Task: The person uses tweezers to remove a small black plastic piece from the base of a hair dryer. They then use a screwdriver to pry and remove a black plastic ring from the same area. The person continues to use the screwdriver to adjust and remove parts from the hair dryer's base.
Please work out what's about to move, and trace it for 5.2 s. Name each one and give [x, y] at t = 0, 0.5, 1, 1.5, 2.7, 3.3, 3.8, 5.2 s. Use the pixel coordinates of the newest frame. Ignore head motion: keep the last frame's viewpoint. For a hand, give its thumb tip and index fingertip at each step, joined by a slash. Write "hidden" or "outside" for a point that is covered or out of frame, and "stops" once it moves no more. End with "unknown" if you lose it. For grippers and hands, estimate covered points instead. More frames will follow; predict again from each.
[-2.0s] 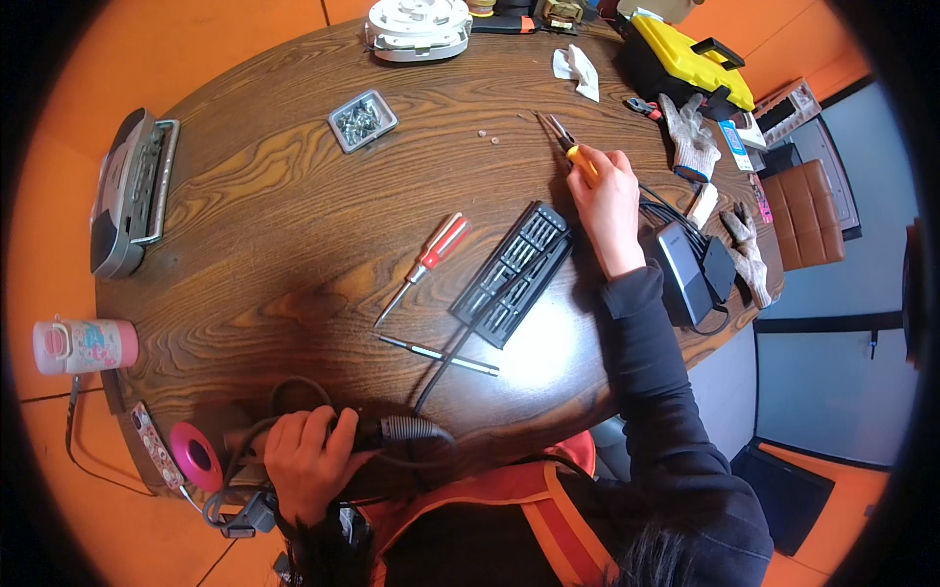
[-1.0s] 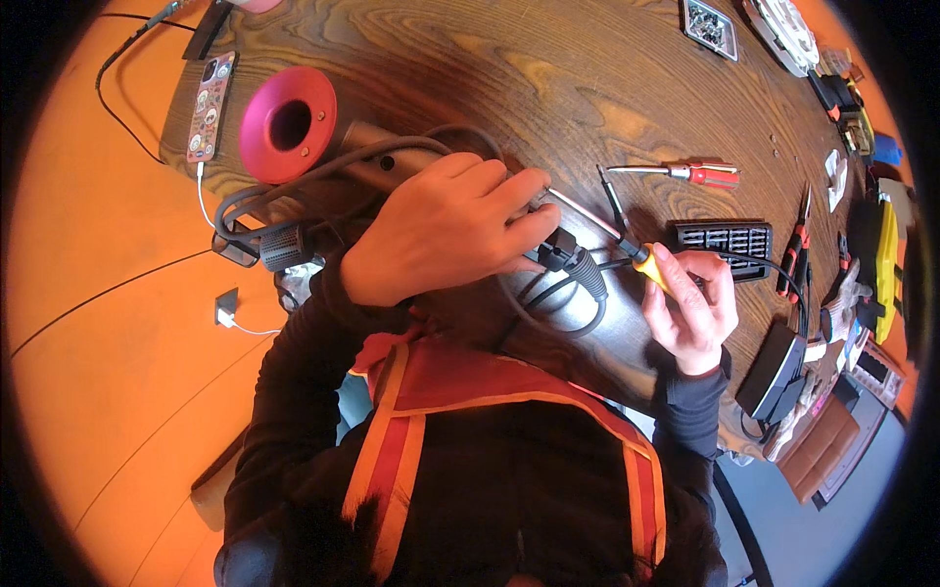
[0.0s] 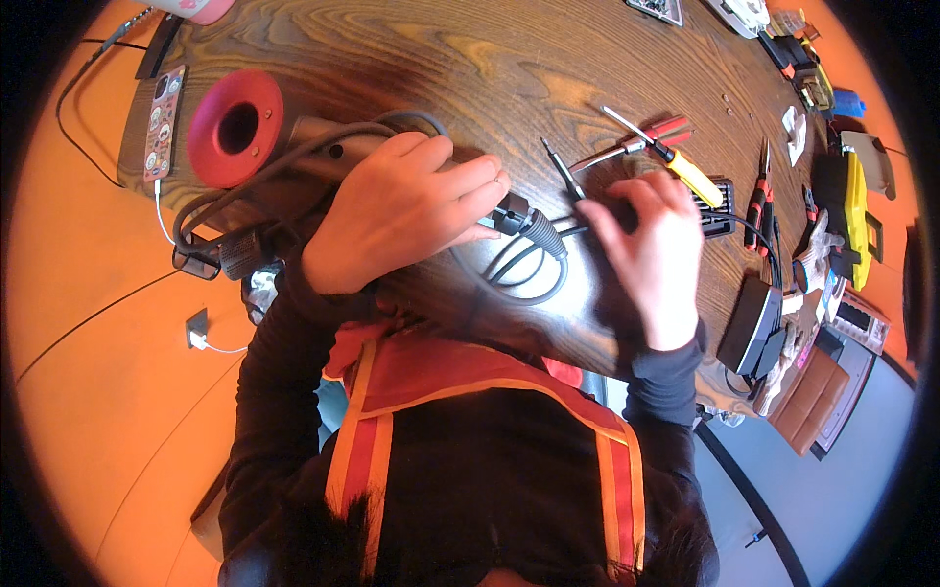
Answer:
slim gray precision screwdriver: [573, 188] [545, 229] [592, 125] [665, 156] [610, 231] [585, 234] [570, 233] [603, 216]
left hand: [475, 221]/[495, 181] [474, 228]/[496, 185] [471, 230]/[491, 185] [471, 231]/[488, 186] [472, 228]/[483, 184] [470, 226]/[494, 175] [469, 202]/[487, 177] [466, 218]/[485, 185]
right hand: [590, 209]/[621, 202] [532, 205]/[570, 200] [598, 91]/[601, 65] [667, 154]/[630, 113] [563, 208]/[579, 199] [504, 242]/[564, 235] [533, 225]/[569, 202] [590, 211]/[604, 198]

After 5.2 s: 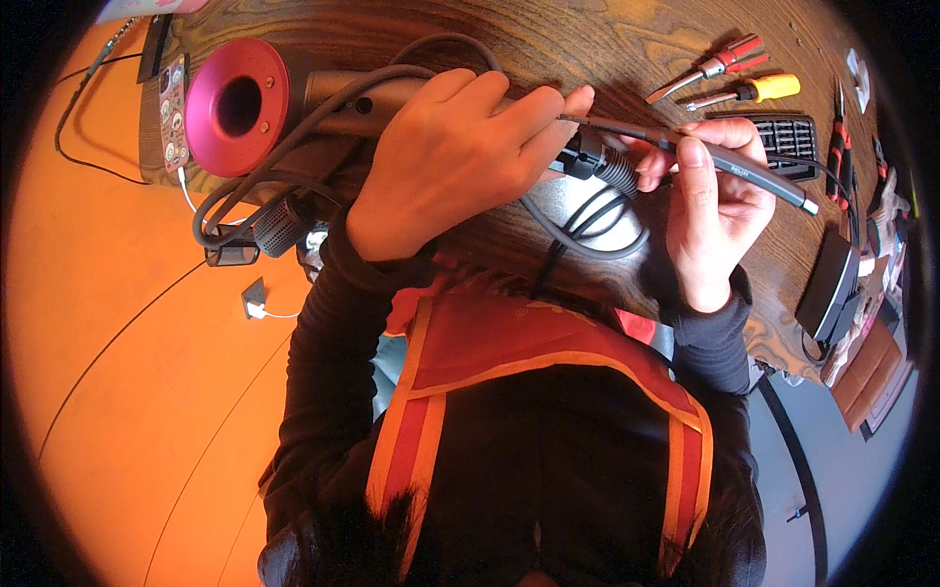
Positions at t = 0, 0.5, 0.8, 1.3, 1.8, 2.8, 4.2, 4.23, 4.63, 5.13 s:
slim gray precision screwdriver: [696, 151] [711, 142] [737, 141] [718, 135] [602, 73] [625, 107] [638, 100] [637, 99] [637, 104] [690, 165]
tiny metal screw: hidden hidden [569, 103] hidden hidden [558, 131] [559, 129] [560, 130] stops
left hand: [528, 155]/[548, 116] [546, 133]/[564, 114] [531, 162]/[568, 114] [527, 174]/[530, 142] [513, 162]/[519, 151] [516, 153]/[531, 133] [519, 155]/[530, 134] [519, 155]/[530, 135] [518, 156]/[528, 137] [518, 156]/[539, 129]
right hand: [678, 144]/[693, 130] [694, 141]/[704, 109] [731, 137]/[729, 111] [683, 115]/[686, 92] [572, 113]/[589, 89] [564, 133]/[604, 127] [565, 134]/[615, 119] [565, 135]/[614, 118] [573, 133]/[608, 116] [670, 158]/[674, 136]

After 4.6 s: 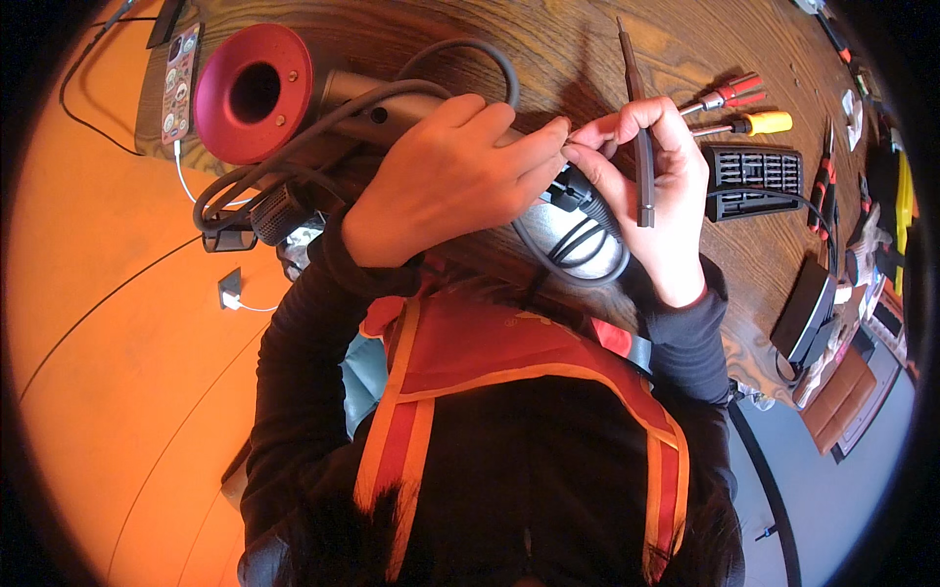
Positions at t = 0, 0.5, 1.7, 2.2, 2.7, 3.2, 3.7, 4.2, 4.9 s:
gray and pink hair dryer: [383, 113] [382, 114] [361, 111] [362, 107] [361, 111] [363, 96] [354, 81] [346, 70] [371, 91]
slim gray precision screwdriver: [640, 126] [685, 187] [644, 193] [637, 186] [644, 191] [642, 199] [661, 170] [642, 157] [671, 157]
tiny metal screw: [567, 142] [570, 144] [646, 81] stops
left hand: [520, 164]/[531, 147] [520, 165]/[543, 141] [517, 160]/[537, 140] [518, 159]/[535, 140] [523, 158]/[533, 138] [510, 150]/[538, 117] [543, 133]/[527, 120] [549, 153]/[524, 122] [548, 143]/[604, 91]
right hand: [576, 148]/[612, 135] [666, 179]/[672, 160] [567, 223]/[622, 169] [559, 203]/[618, 167] [557, 204]/[621, 169] [559, 209]/[624, 190] [581, 174]/[636, 150] [571, 171]/[610, 153] [582, 164]/[651, 154]

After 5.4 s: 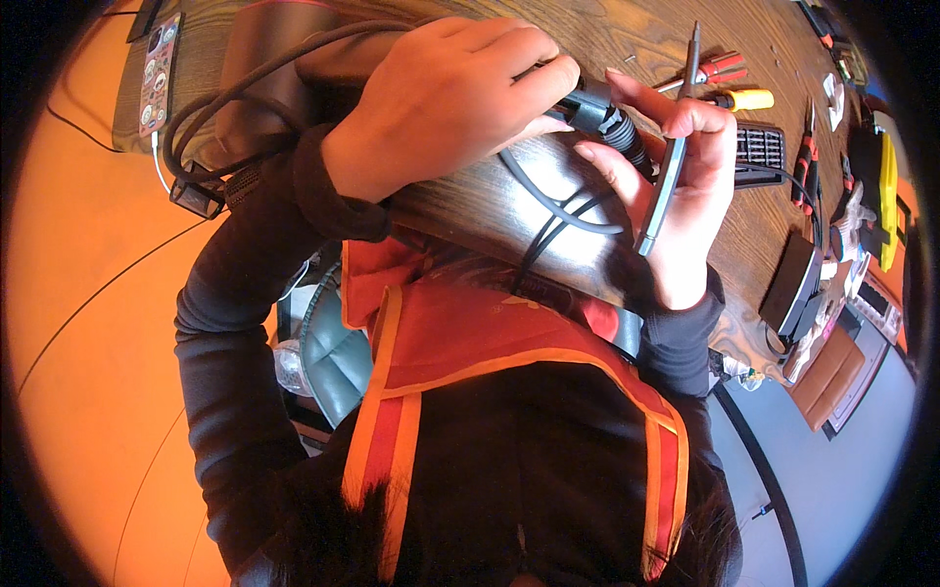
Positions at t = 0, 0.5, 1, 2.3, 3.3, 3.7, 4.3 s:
gray and pink hair dryer: [352, 62] [351, 61] [341, 69] [360, 110] [365, 110] [364, 120] [363, 121]
slim gray precision screwdriver: [677, 142] [667, 141] [700, 154] [643, 209] [613, 196] [742, 109] [690, 81]
left hand: [532, 115]/[567, 66] [524, 117]/[576, 67] [522, 133]/[570, 70] [529, 167]/[558, 142] [517, 151]/[539, 125] [516, 150]/[541, 132] [524, 154]/[542, 132]
right hand: [581, 149]/[660, 124] [573, 135]/[647, 126] [572, 153]/[672, 134] [550, 230]/[627, 194] [560, 226]/[600, 186] [700, 70]/[694, 50] [631, 83]/[667, 83]

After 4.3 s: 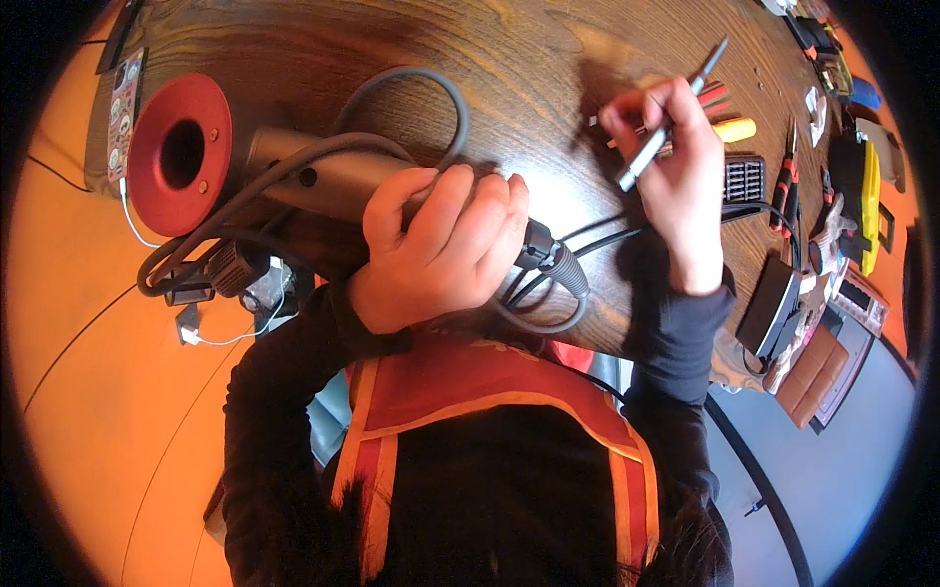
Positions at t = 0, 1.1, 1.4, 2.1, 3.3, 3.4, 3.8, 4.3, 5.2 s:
slim gray precision screwdriver: [671, 120] [632, 189] [632, 189] [661, 231] [639, 265] stops
tiny metal screw: [593, 120] [532, 197] [534, 204] hidden [531, 216] [532, 215] [531, 216] [532, 218] hidden
left hand: [495, 208]/[513, 185] [494, 218]/[513, 193] [496, 222]/[514, 198] [487, 226]/[503, 218] [493, 227]/[513, 207] [493, 228]/[516, 204] [489, 223]/[503, 218] [492, 226]/[510, 210] [492, 226]/[515, 201]
right hand: [607, 123]/[646, 124] [540, 197]/[593, 204] [537, 202]/[594, 205] [600, 268]/[619, 214] [614, 249]/[635, 240] [610, 247]/[631, 238] [608, 244]/[625, 238] [601, 247]/[622, 240] [584, 259]/[607, 241]

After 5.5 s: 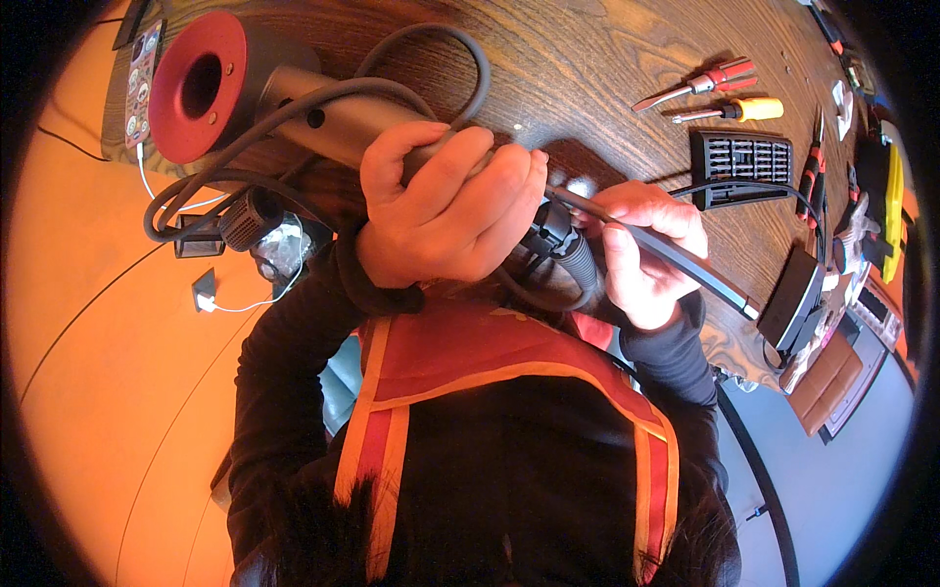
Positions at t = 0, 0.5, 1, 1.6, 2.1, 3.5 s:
gray and pink hair dryer: [336, 122] [333, 122] [328, 121] [312, 108] [311, 110] [337, 95]
slim gray precision screwdriver: [655, 244] [676, 226] [675, 224] [680, 208] [677, 206] [726, 229]
left hand: [513, 183]/[537, 158] [508, 178]/[522, 168] [506, 182]/[528, 163] [500, 175]/[522, 154] [501, 176]/[523, 155] [522, 173]/[547, 140]
right hand: [589, 222]/[611, 208] [629, 207]/[652, 199] [636, 203]/[660, 195] [657, 186]/[673, 183] [648, 184]/[661, 179] [625, 180]/[713, 183]

